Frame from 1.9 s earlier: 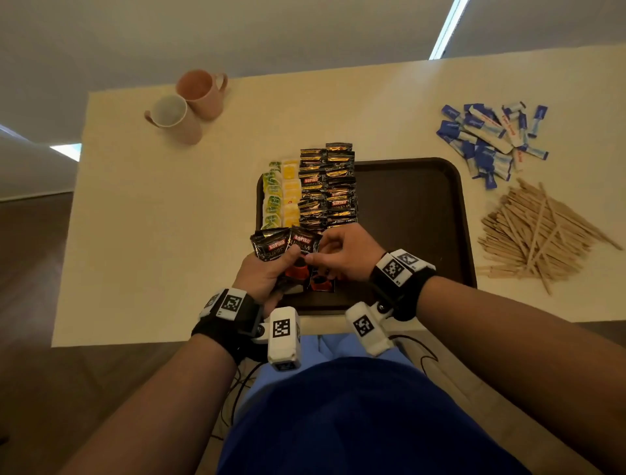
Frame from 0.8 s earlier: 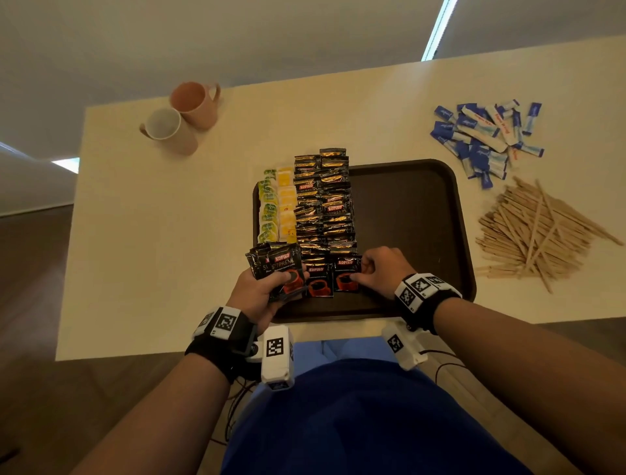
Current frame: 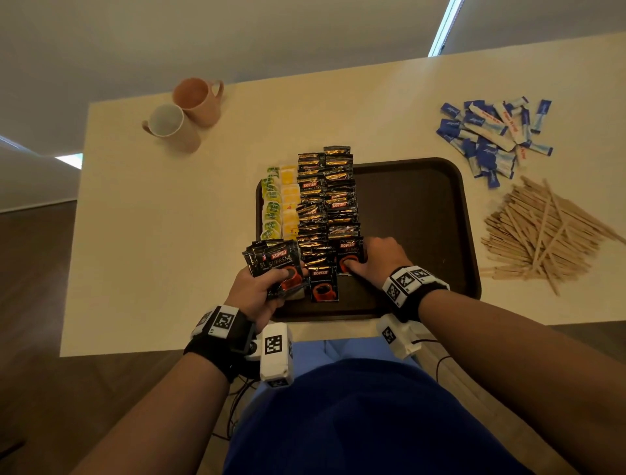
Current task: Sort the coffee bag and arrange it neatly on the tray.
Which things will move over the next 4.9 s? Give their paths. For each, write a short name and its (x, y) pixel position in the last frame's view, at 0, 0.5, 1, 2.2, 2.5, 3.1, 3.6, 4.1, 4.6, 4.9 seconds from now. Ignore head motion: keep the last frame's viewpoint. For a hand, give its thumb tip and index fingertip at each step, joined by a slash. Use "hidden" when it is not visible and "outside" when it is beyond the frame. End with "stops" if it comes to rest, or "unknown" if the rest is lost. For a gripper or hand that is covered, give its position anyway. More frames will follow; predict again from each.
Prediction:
stack of black coffee sachets: (276, 264) (269, 261) (256, 263) (276, 259) (277, 262) (272, 262) (277, 266) (295, 258) (292, 254) (287, 252)
left hand: (292, 271)/(283, 254) (283, 268)/(279, 252) (272, 272)/(271, 255) (290, 270)/(286, 253) (293, 272)/(286, 255) (287, 271)/(278, 254) (293, 277)/(284, 259) (311, 267)/(305, 246) (309, 254)/(305, 245) (305, 255)/(302, 245)
right hand: (342, 260)/(361, 257) (336, 268)/(362, 274) (312, 282)/(313, 282) (362, 259)/(373, 267) (348, 274)/(366, 281) (321, 274)/(332, 276) (316, 275)/(334, 277) (334, 264)/(337, 261) (338, 273)/(336, 271) (332, 271)/(317, 234)

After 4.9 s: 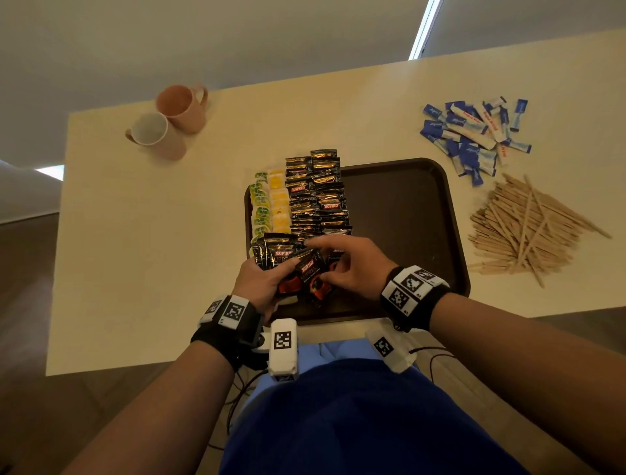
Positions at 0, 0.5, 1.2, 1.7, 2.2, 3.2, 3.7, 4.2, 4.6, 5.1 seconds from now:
stack of black coffee sachets: (278, 257) (255, 254) (271, 262) (279, 256) (263, 260) (262, 259) (280, 253) (280, 264) stops
black coffee sachet with red cup: (315, 272) (333, 278) (338, 268) hidden hidden hidden hidden hidden hidden hidden
black coffee sachet with red cup: hidden (292, 268) (306, 281) (314, 276) (321, 281) (311, 274) stops
black coffee sachet with red cup: hidden hidden hidden hidden hidden hidden (309, 267) (341, 285) (340, 272) (337, 280)
left hand: (296, 259)/(292, 249) (276, 258)/(271, 255) (291, 268)/(285, 262) (300, 263)/(293, 251) (283, 261)/(282, 260) (276, 263)/(277, 255) (290, 270)/(288, 250) (288, 279)/(284, 263) (295, 286)/(290, 265) (312, 281)/(300, 263)
right hand: (324, 274)/(307, 237) (343, 273)/(342, 261) (346, 266)/(351, 252) (322, 271)/(322, 262) (336, 279)/(336, 275) (328, 267)/(333, 273) (317, 259)/(322, 259) (348, 277)/(351, 275) (348, 266)/(356, 267) (330, 266)/(338, 269)

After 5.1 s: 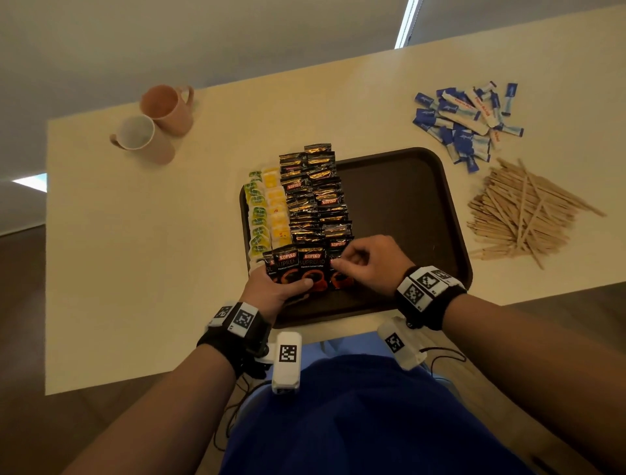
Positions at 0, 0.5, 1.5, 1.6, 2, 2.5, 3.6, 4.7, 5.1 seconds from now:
stack of black coffee sachets: (287, 264) (277, 270) (268, 269) (262, 272) (286, 282) (311, 292) (319, 295) stops
black coffee sachet with red cup: (313, 266) (344, 279) (344, 290) stops
black coffee sachet with red cup: hidden (291, 267) (315, 274) (314, 279) (314, 281) hidden hidden hidden hidden
left hand: (317, 279)/(302, 262) (293, 286)/(288, 270) (277, 280)/(279, 267) (271, 281)/(274, 269) (289, 293)/(290, 271) (317, 298)/(310, 280) (306, 285)/(304, 273) (304, 262)/(306, 249) (302, 247)/(299, 223)
right hand: (333, 263)/(341, 265) (355, 278)/(356, 275) (326, 262)/(322, 254) (324, 268)/(319, 259) (324, 259)/(331, 258) (346, 287)/(362, 277) (346, 283)/(356, 275) (370, 249)/(358, 241) (364, 243)/(351, 227)

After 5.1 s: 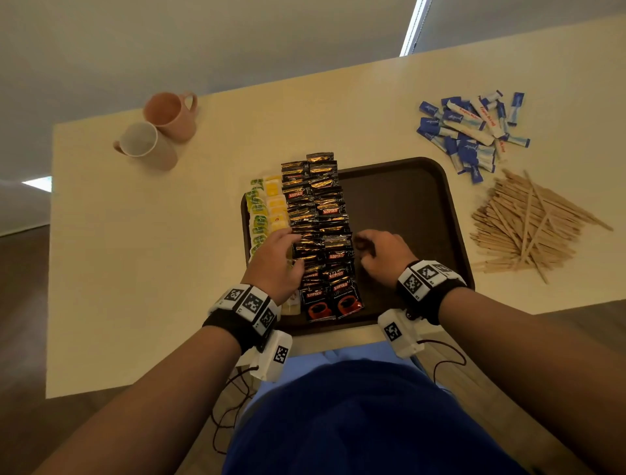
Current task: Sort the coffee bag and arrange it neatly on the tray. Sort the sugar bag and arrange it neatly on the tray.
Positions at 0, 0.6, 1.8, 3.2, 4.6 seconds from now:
dark brown tray: (356, 245) (356, 245) (356, 245) (322, 235) (324, 244)
left hand: (302, 257)/(299, 233) (299, 248)/(296, 224) (258, 232)/(256, 222) (229, 239)/(218, 229) (374, 192)/(380, 188)
right hand: (364, 254)/(352, 238) (359, 234)/(351, 207) (364, 212)/(354, 201) (352, 250)/(342, 213) (445, 156)/(457, 109)

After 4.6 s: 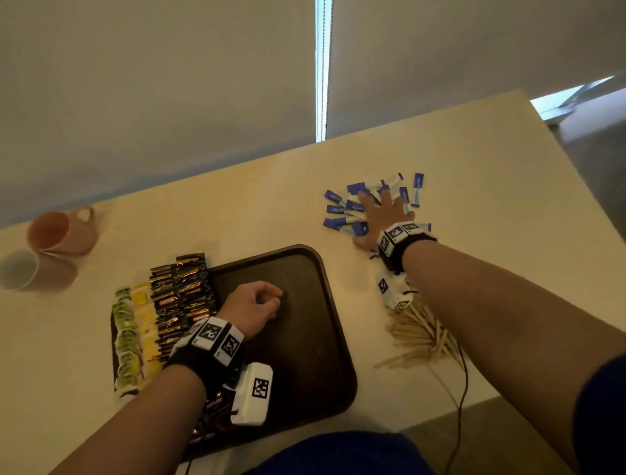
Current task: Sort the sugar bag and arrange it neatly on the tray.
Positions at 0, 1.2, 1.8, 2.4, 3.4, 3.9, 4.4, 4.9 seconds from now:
bunch of blue and white sugar sticks: (381, 217) (269, 232) (228, 245) (253, 232) (232, 256) (223, 259) (213, 260) (212, 263)
left hand: (278, 300)/(283, 296) (272, 262)/(282, 252) (257, 288)/(266, 289) (227, 290)/(231, 290) (206, 249)/(215, 253) (228, 259)/(243, 248) (238, 243)/(251, 244) (231, 243)/(242, 241)
right hand: (356, 242)/(363, 194) (269, 242)/(269, 227) (233, 246)/(234, 232) (253, 234)/(258, 221) (237, 266)/(234, 249) (232, 263)/(235, 231) (229, 271)/(238, 217) (222, 279)/(225, 225)

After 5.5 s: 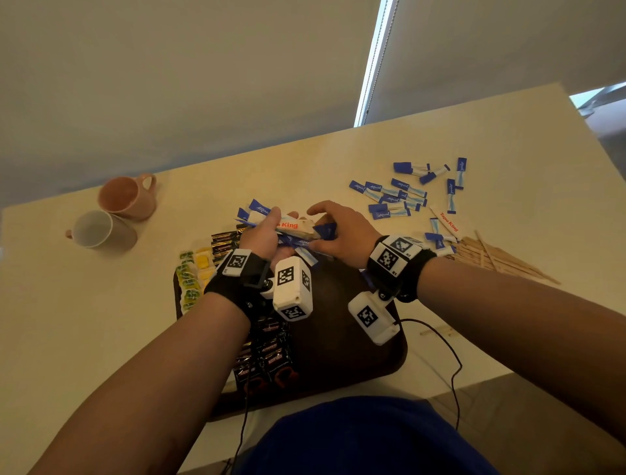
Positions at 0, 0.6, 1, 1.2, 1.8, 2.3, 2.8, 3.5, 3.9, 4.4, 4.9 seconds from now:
bunch of blue and white sugar sticks: (282, 226) (267, 235) (241, 250) (242, 253) stops
blue and white sugar stick: hidden (328, 250) (302, 258) (302, 258) (302, 258) (302, 258) (302, 258) (292, 262) (297, 265) (291, 262) (292, 261)
blue and white sugar stick: (326, 231) (339, 236) (324, 237) (325, 240) (312, 253) (320, 260) (314, 251) (298, 247) (297, 246) (294, 253) (295, 251)
left hand: (284, 210)/(290, 219) (271, 219)/(271, 221) (242, 234)/(245, 238) stops
right hand: (306, 245)/(307, 214) (325, 247)/(321, 242) (315, 246)/(312, 238) (320, 235)/(322, 225) (316, 250)/(316, 243) (320, 252)/(318, 249) (319, 254)/(320, 252) (300, 268)/(298, 262) (308, 262)/(307, 254) (302, 254)/(301, 253) (301, 261)/(299, 258)

